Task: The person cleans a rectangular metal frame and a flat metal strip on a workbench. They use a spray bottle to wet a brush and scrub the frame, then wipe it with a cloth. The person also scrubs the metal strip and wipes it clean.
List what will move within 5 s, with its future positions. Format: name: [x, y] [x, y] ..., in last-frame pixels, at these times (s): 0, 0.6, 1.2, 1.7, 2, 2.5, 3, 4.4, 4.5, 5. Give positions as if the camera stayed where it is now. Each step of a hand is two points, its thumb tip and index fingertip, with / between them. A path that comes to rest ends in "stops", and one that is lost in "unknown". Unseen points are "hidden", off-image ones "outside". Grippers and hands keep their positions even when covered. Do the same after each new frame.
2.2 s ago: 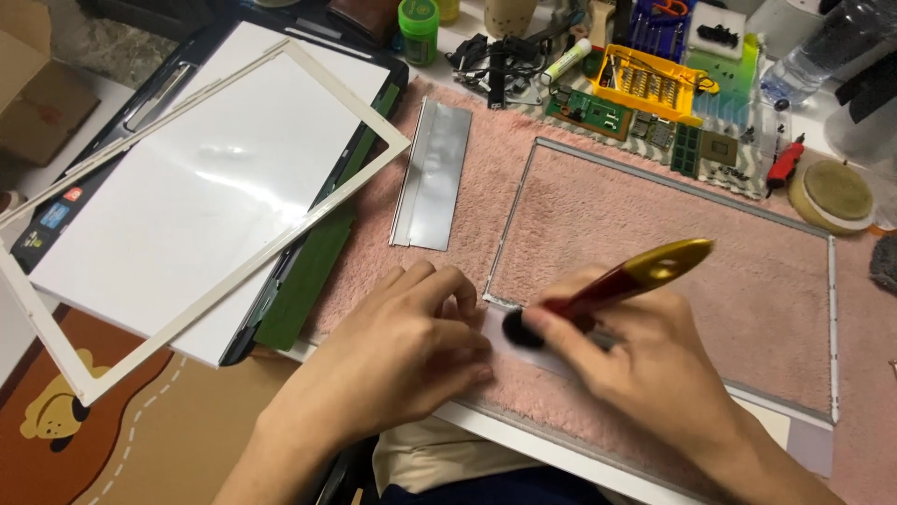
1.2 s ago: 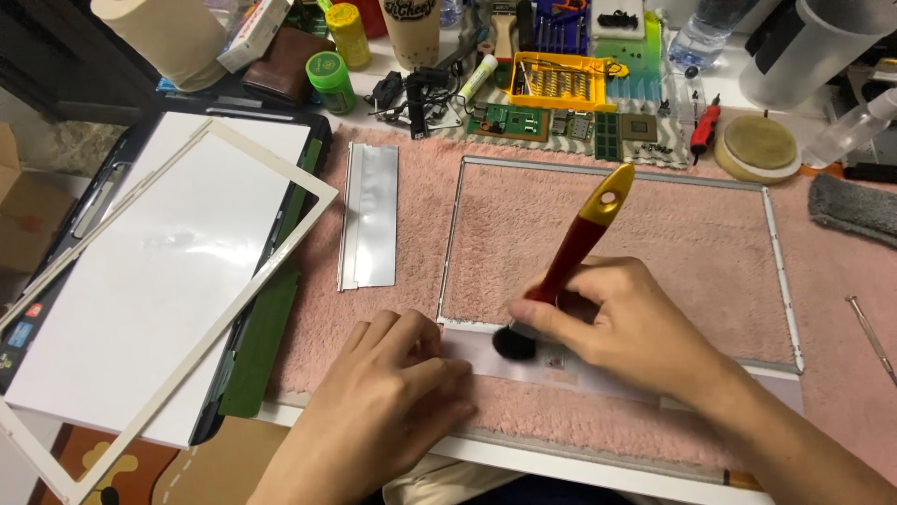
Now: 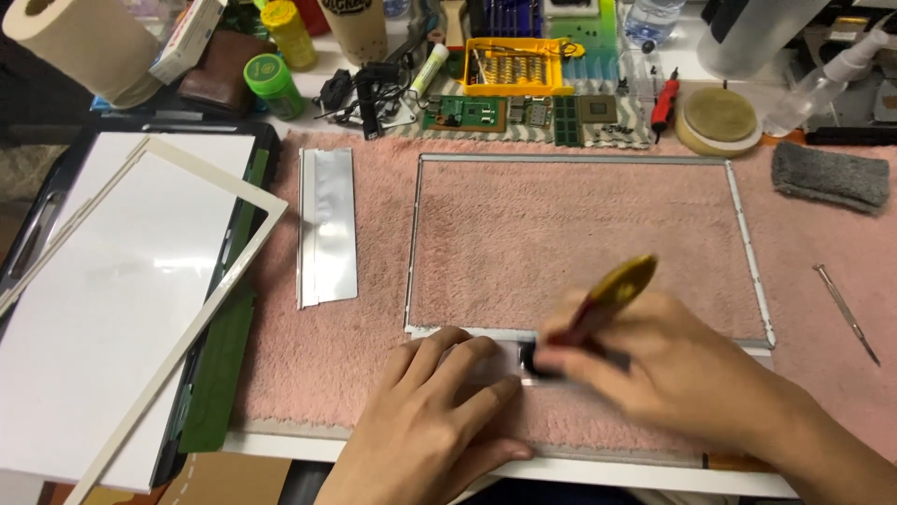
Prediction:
rectangular metal frame with translucent flap: [586, 260] [580, 257] [574, 261] [576, 260] [569, 262] [555, 263] [543, 265] [542, 259] [545, 259] [592, 261]
brush with red and gold handle: [589, 316] [660, 336] [711, 337] [746, 350] [772, 339] [830, 365] [883, 343] hidden hidden hidden
folded gray cloth: [830, 177] [830, 177] [830, 177] [830, 177] [830, 177] [830, 177] [830, 177] [806, 176] [806, 172] [846, 193]
left hand: [539, 449]/[506, 385] [577, 459]/[550, 383] [622, 465]/[581, 384] [649, 453]/[610, 385] [647, 445]/[617, 385] [641, 433]/[618, 378] [636, 427]/[613, 373] [459, 325]/[428, 328] [452, 330]/[428, 331] [424, 315]/[421, 297]
right hand: [545, 358]/[545, 349] [596, 367]/[595, 367] [643, 372]/[642, 372] [672, 382]/[664, 384] [686, 365]/[679, 363] [744, 383]/[725, 378] [788, 362]/[771, 362] [840, 216]/[850, 168] [826, 197]/[830, 164] [854, 164]/[808, 145]

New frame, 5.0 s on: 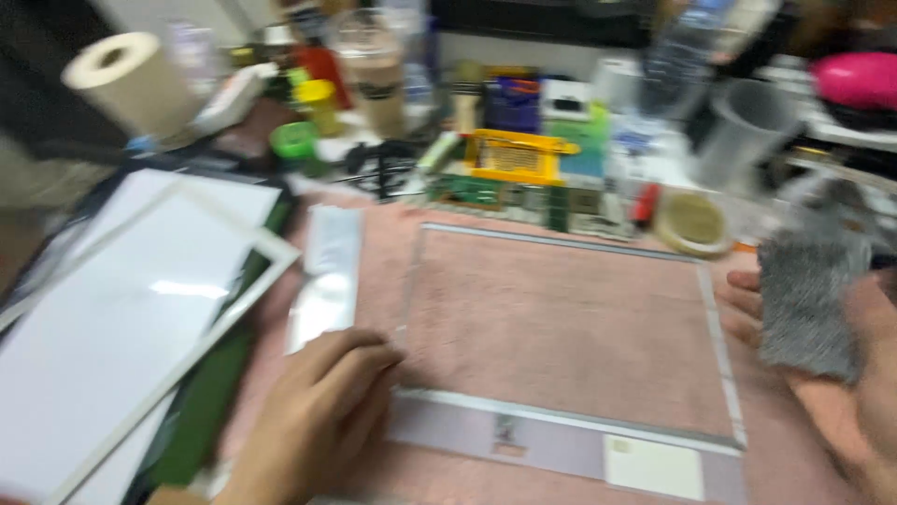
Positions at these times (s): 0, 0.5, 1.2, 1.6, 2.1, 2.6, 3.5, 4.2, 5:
rectangular metal frame with translucent flap: [568, 344] [546, 343] [564, 339] [572, 341] [571, 338] [565, 342] [562, 339] [562, 339] [600, 322]
folded gray cloth: [810, 304] [407, 419] [444, 429] [468, 433] [530, 450] [637, 474] outside [873, 351] [873, 351]
left hand: [399, 380]/[399, 362] [332, 387]/[340, 386] [383, 391]/[389, 383] [390, 394]/[400, 380] [398, 392]/[404, 385] [399, 392]/[404, 382] [388, 334]/[377, 306] [407, 315]/[399, 286] [391, 329]/[389, 286]
right hand: [808, 282]/[768, 259] [408, 448]/[369, 415] [449, 468]/[395, 426] [468, 496]/[418, 436] outside/[481, 450] outside/[601, 464] outside/[883, 322] [770, 415]/[738, 375] [851, 484]/[846, 385]

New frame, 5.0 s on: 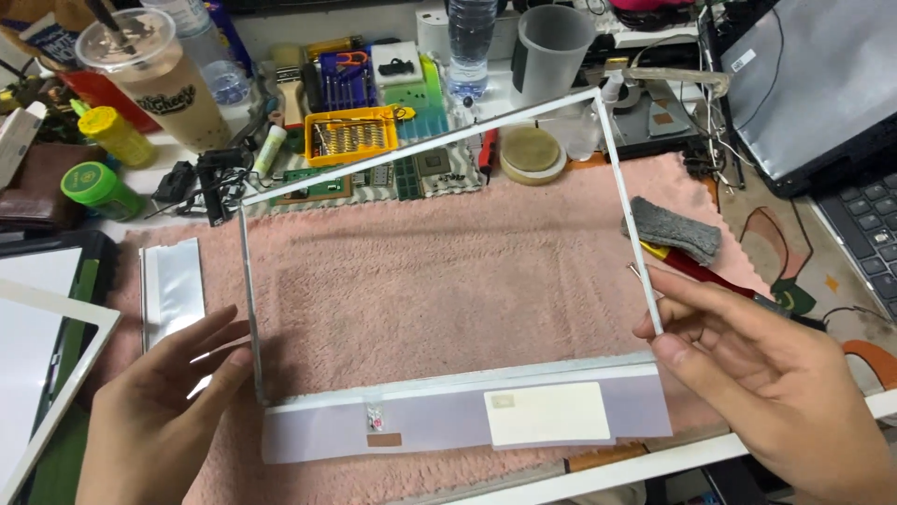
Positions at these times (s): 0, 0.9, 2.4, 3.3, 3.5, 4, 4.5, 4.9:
rectangular metal frame with translucent flap: [448, 281] [416, 274] [243, 251] [191, 284] [204, 286] [208, 291] [203, 275] [187, 269]
folded gray cloth: [673, 231] [673, 231] [667, 224] [443, 375] [440, 379] [446, 320] [459, 244] [460, 235]
left hand: [245, 359]/[236, 314] [205, 354]/[160, 282] [329, 356]/[347, 345] [319, 388]/[304, 305] [315, 387]/[298, 300] [317, 389]/[289, 299] [322, 391]/[288, 302] [326, 390]/[300, 317]
right hand: [664, 352]/[649, 269] [633, 370]/[622, 279] [652, 244]/[654, 202] [432, 400]/[452, 392] [437, 404]/[451, 402] [440, 344]/[464, 345] [457, 263]/[472, 263] [462, 255]/[463, 225]

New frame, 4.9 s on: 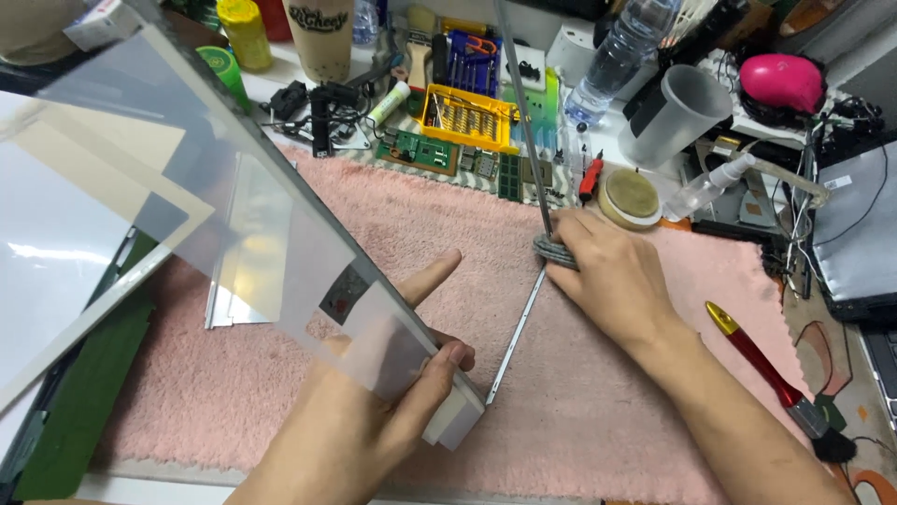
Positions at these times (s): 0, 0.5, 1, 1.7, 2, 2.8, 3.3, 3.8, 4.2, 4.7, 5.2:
rectangular metal frame with translucent flap: [350, 196] [471, 186] [616, 183] [502, 203] [500, 221] [525, 351] [556, 336] [568, 324] [572, 327] [602, 216] [555, 147]
folded gray cloth: [556, 251] [636, 346] [567, 463] [472, 400] [451, 390] [361, 352] [465, 390] [647, 463] [645, 468] [658, 458] [522, 426]
left hand: [456, 363]/[453, 283] [337, 290]/[371, 206] [457, 430]/[421, 318] [301, 307]/[326, 172] [291, 273]/[312, 159] [354, 290]/[397, 239] [358, 297]/[400, 236] [378, 292]/[415, 240] [381, 288]/[406, 252] [364, 140]/[370, 58] [472, 275]/[500, 223]
right hand: [547, 270]/[561, 243] [591, 325]/[611, 330] [540, 412]/[559, 432] [463, 395]/[451, 366] [449, 399]/[434, 362] [355, 366]/[368, 333] [457, 404]/[487, 396] [657, 488]/[676, 483] [684, 494]/[651, 473] [618, 482]/[648, 458] [499, 443]/[489, 418]

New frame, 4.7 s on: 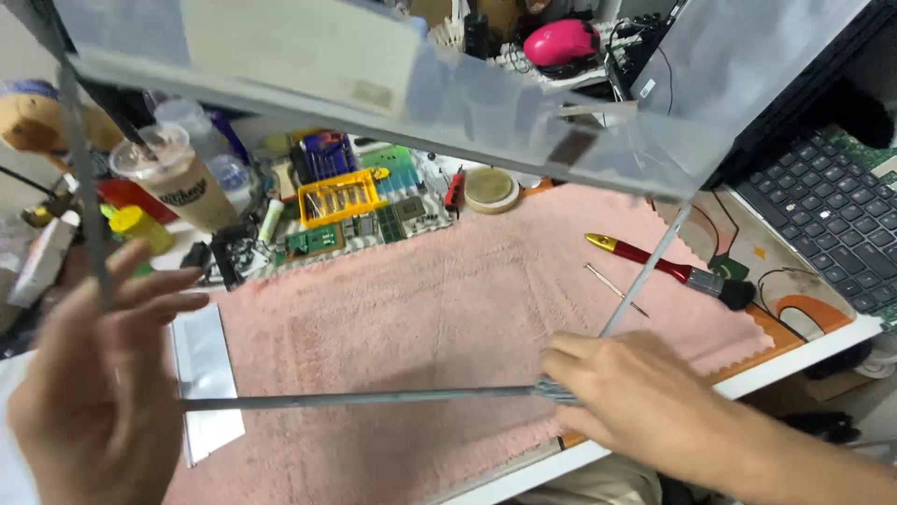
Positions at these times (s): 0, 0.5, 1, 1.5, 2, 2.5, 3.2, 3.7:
rectangular metal frame with translucent flap: [385, 245] [324, 221] [316, 248] [318, 242] [390, 179] [540, 329] [407, 295] [398, 293]
folded gray cloth: [555, 389] [429, 419] [460, 379] [488, 313] [465, 322] [451, 349] [415, 404] [319, 381]
left hand: [132, 307]/[141, 249] [255, 344]/[269, 300] [292, 336]/[307, 285] [292, 315]/[309, 265] [259, 188]/[257, 81] [194, 468]/[245, 314] [247, 333]/[268, 290] [244, 330]/[260, 285]
right hand: [555, 423]/[563, 392] [432, 442]/[419, 427] [449, 398]/[442, 384] [516, 308]/[480, 297] [491, 330]/[477, 320] [421, 363]/[419, 356] [359, 399]/[372, 345] [303, 401]/[301, 384]

